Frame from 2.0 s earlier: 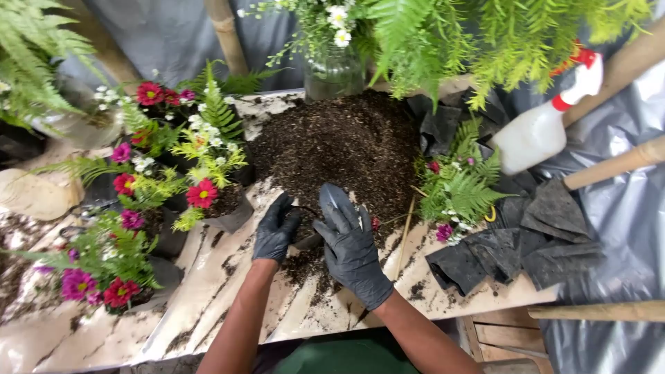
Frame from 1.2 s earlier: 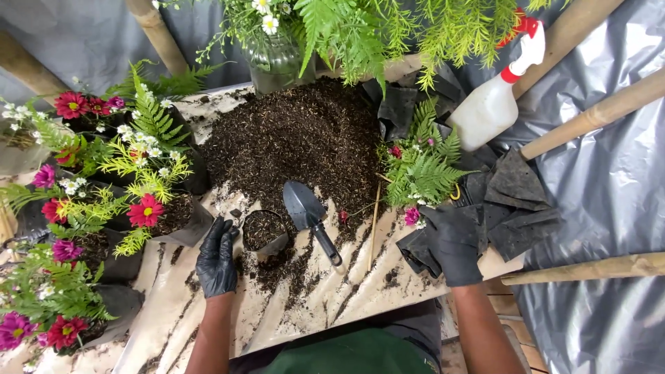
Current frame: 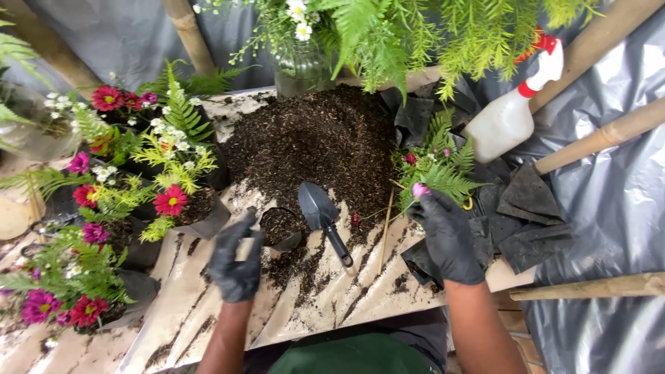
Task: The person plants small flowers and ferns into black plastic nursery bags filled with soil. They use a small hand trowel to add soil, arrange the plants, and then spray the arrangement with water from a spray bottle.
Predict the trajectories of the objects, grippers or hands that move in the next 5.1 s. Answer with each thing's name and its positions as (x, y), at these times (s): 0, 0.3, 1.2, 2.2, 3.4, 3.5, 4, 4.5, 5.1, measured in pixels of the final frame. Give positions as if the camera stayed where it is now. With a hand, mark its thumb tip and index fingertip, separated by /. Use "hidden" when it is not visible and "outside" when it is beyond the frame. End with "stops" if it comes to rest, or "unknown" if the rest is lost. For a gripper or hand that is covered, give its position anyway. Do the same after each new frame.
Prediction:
magenta flower stem: (420, 191) (361, 207) (354, 255) stops
green fern frond: hidden hidden hidden (399, 213) (378, 229) (377, 226) (380, 229) (376, 228) (382, 231)
sprig of small white flowers: hidden hidden (423, 217) (386, 223) (373, 198) (373, 198) (378, 195) (371, 194) (379, 197)
left hand: (264, 228)/(253, 217) (336, 249)/(332, 234) (332, 269)/(331, 265) (334, 268)/(335, 262) (367, 226)/(362, 217) (369, 226)/(365, 217) (372, 226)/(368, 219) (360, 220)/(353, 214) (369, 228)/(366, 224)
right hand: (423, 191)/(419, 190) (362, 209)/(358, 204) (436, 227)/(421, 217) (383, 242)/(379, 227) (370, 227)/(373, 210) (368, 235)/(372, 217) (379, 227)/(388, 219) (391, 224)/(401, 209) (374, 228)/(381, 225)

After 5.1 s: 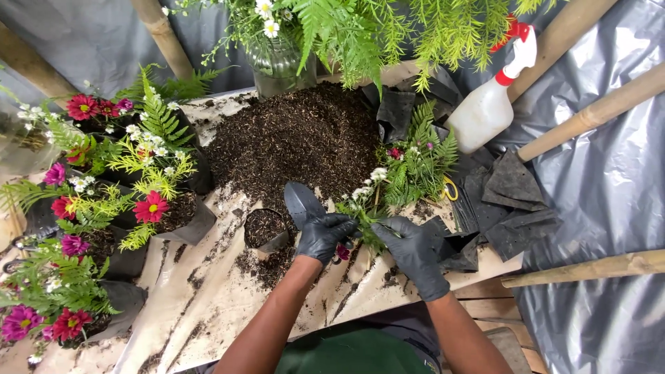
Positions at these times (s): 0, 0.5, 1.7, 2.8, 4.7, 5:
green fern frond: (369, 226) (369, 216) (379, 225) (333, 232) (261, 211) (258, 217)
left hand: (355, 224)/(353, 221) (356, 228)/(356, 226) (367, 238)/(365, 232) (308, 217)/(300, 207) (261, 213)/(258, 202) (258, 217)/(258, 202)
right hand: (360, 224)/(367, 221) (364, 231)/(366, 212) (401, 195)/(403, 192) (380, 193)/(343, 213) (263, 213)/(261, 191) (258, 213)/(255, 204)

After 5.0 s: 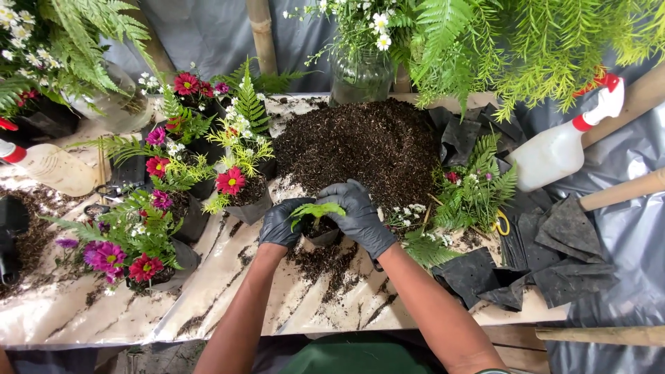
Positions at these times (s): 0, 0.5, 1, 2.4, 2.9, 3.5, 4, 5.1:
magenta flower stem: hidden hidden hidden (388, 258) (388, 258) (391, 256) (400, 239) (366, 239)
left hand: (315, 211)/(317, 198) (311, 214)/(314, 199) (313, 213)/(317, 201) (294, 216)/(295, 203) (294, 228)/(289, 218) (298, 234)/(293, 220) (283, 238)/(284, 246) (352, 260)/(351, 255)
right hand: (317, 208)/(315, 199) (313, 205)/(318, 189) (314, 216)/(316, 210) (374, 218)/(372, 201) (426, 256)/(429, 246) (386, 251)/(384, 241) (394, 257)/(392, 249) (353, 260)/(353, 252)

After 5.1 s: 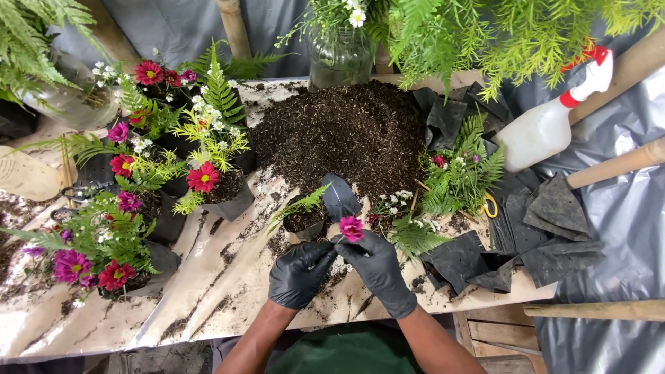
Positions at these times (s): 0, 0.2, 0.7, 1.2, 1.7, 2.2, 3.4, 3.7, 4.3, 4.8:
magenta flower stem: (350, 230) (351, 218) (333, 191) (326, 188) (321, 193) (321, 200) (311, 206) (299, 209) stops
left hand: (337, 252)/(336, 247) (327, 246)/(326, 242) (297, 211)/(274, 192) (304, 209)/(288, 186) (301, 206)/(285, 185) (301, 207)/(285, 185) (305, 205)/(290, 189) (297, 209)/(276, 182) (317, 262)/(315, 259) (362, 208)/(365, 222)
right hand: (338, 251)/(338, 243) (325, 235)/(328, 227) (319, 207)/(325, 200) (310, 206)/(317, 203) (313, 212)/(319, 210) (309, 212)/(317, 211) (311, 216)/(315, 214) (323, 223)/(322, 212) (377, 251)/(377, 238) (397, 253)/(395, 244)

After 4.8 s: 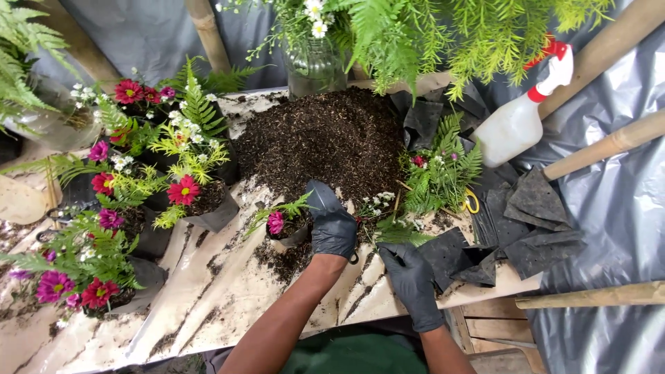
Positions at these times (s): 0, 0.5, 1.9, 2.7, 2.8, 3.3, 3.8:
sprig of small white flowers: (376, 204) (377, 203) (307, 217) (289, 216) (287, 216) (282, 225) (285, 222)
left hand: (346, 212)/(351, 225) (341, 218)/(338, 227) (279, 222)/(285, 210) (279, 224)/(284, 212) (279, 226)/(283, 215) (271, 225)/(273, 215) (273, 230)/(271, 222)
right hand: (382, 254)/(380, 245) (376, 245)/(375, 238) (306, 231)/(317, 236) (288, 233)/(298, 228) (288, 235)/(298, 230) (287, 238)/(293, 232) (289, 235)/(300, 228)

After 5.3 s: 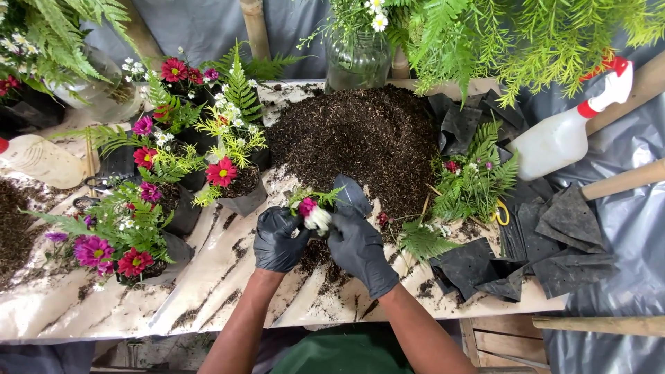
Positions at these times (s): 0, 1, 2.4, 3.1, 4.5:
dark hand trowel: (351, 194) (351, 194) (351, 194) (359, 213) (359, 211)
magenta flower stem: (306, 207) (306, 207) (306, 207) (325, 209) (327, 208)
sprig of small white flowers: (317, 219) (301, 203) (301, 218) (300, 219) (305, 221)
left hand: (310, 230)/(306, 228) (300, 221)/(295, 219) (301, 232)/(290, 211) (321, 249)/(292, 212) (332, 244)/(298, 220)
right hand: (326, 232)/(326, 221) (329, 211)/(332, 208) (338, 213)/(339, 209) (364, 252)/(362, 240) (360, 249)/(361, 236)

